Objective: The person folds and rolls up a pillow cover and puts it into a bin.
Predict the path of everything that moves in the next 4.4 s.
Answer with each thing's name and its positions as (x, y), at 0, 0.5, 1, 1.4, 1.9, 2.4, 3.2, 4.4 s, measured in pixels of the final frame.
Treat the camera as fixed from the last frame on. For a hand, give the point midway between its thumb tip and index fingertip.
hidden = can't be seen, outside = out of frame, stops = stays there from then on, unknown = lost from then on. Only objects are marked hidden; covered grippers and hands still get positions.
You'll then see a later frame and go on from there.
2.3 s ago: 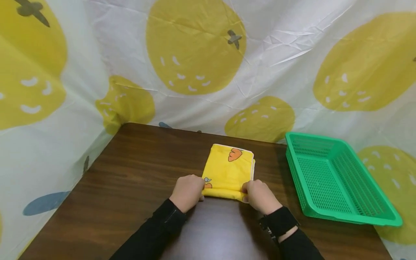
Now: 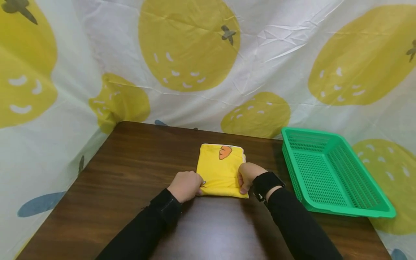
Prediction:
left hand: (199, 186) (195, 182) (199, 173) (198, 181) (196, 182) (195, 179) (195, 174) (194, 179)

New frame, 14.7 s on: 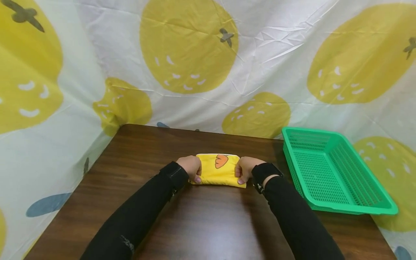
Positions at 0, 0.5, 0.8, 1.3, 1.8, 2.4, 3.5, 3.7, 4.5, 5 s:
yellow carrot-print pillow cover: (218, 170) (218, 170) (218, 170) (219, 170) (219, 169) (219, 169) (220, 168) (220, 168) (214, 181) (218, 180)
right hand: (234, 177) (234, 179) (234, 183) (233, 180) (233, 176) (234, 174) (234, 174) (235, 178) (231, 191) (232, 186)

